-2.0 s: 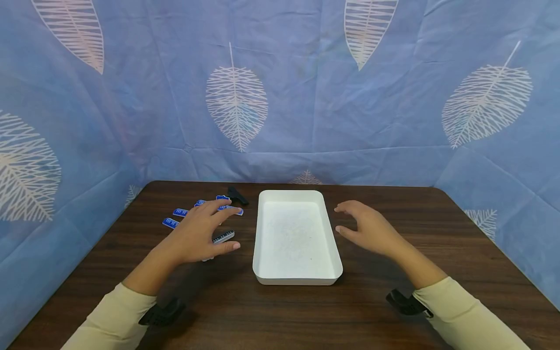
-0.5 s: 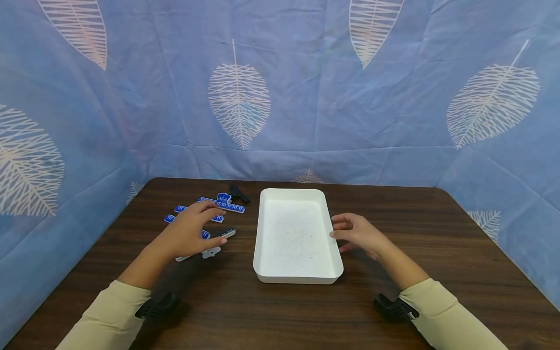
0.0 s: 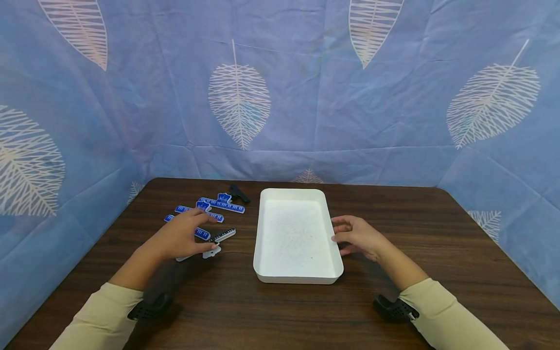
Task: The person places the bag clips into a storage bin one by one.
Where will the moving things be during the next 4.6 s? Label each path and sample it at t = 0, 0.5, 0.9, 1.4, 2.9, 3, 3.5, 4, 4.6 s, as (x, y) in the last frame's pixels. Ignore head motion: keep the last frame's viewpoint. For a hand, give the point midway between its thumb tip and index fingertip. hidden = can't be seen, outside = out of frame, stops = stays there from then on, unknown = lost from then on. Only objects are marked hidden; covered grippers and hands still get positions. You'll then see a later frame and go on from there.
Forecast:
black and white long bag clip: (208, 244) (208, 244) (208, 244) (208, 245) (216, 245) (216, 242) (224, 233) (236, 226) (250, 221)
left hand: (222, 234) (216, 245) (218, 248) (219, 250) (233, 248) (233, 246) (241, 238) (252, 232) (268, 225)

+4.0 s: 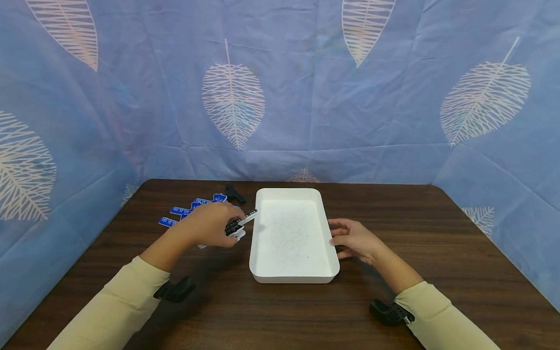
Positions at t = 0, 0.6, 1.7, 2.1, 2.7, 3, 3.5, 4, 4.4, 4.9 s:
black and white long bag clip: (230, 227) (245, 221) (267, 218) (273, 216) (283, 222) (286, 222) stops
left hand: (248, 232) (263, 225) (285, 222) (291, 221) (300, 225) (302, 225) (302, 220) (305, 219) (310, 219) (310, 224)

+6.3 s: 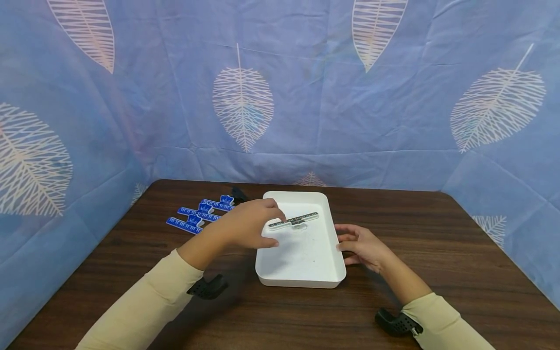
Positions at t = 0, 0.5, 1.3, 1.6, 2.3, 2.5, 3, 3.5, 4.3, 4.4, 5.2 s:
blue long bag clip: (190, 227) (190, 227) (190, 227) (190, 227) (190, 227) (189, 228) (192, 229) (195, 233) (201, 240) (202, 239) (217, 231)
left hand: (288, 234) (269, 232) (239, 231) (227, 226) (208, 222) (206, 222) (206, 228) (209, 233) (214, 242) (215, 241) (229, 233)

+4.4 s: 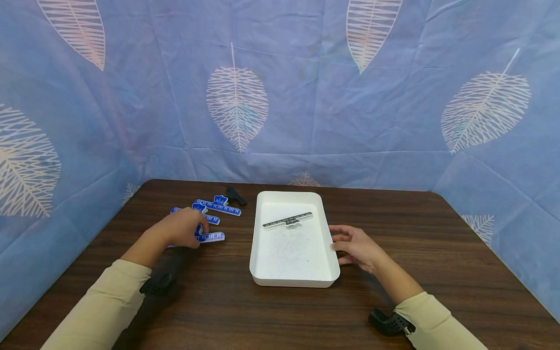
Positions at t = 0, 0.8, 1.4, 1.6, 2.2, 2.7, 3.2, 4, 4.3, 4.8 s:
blue long bag clip: (197, 239) (212, 231) (226, 227) (232, 226) (257, 222) (272, 222) (283, 223) (289, 219) (285, 221) (282, 218)
left hand: (209, 241) (224, 234) (238, 229) (244, 228) (270, 225) (284, 224) (294, 225) (301, 223) (299, 223) (294, 221)

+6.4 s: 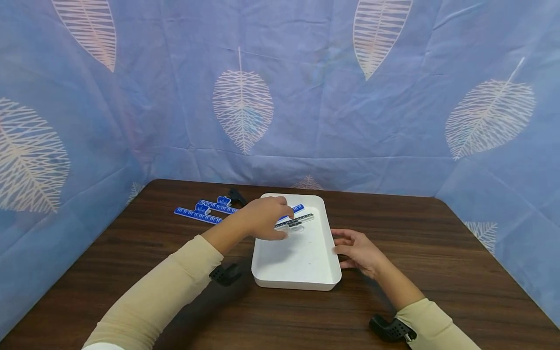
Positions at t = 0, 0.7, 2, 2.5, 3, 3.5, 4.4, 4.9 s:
blue long bag clip: (199, 215) (199, 215) (199, 215) (199, 215) (200, 216) (201, 216) (198, 222) (203, 226)
left hand: (298, 228) (276, 227) (234, 226) (219, 220) (210, 215) (214, 215) (210, 224) (212, 229)

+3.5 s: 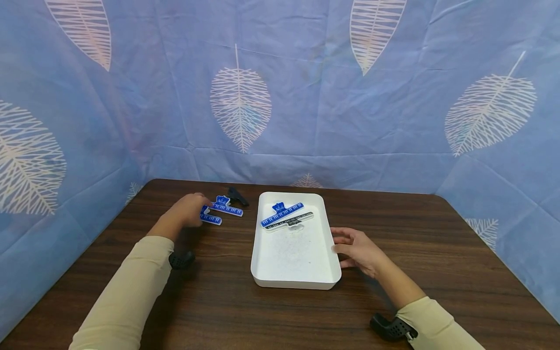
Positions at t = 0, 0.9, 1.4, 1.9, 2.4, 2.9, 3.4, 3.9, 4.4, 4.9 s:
blue long bag clip: (200, 216) (196, 222) (201, 226) (205, 228) (210, 222) (223, 219) (236, 218) (250, 217) (265, 221) (273, 221)
left hand: (213, 215) (208, 223) (211, 229) (213, 231) (220, 225) (232, 223) (245, 221) (259, 219) (274, 224) (282, 224)

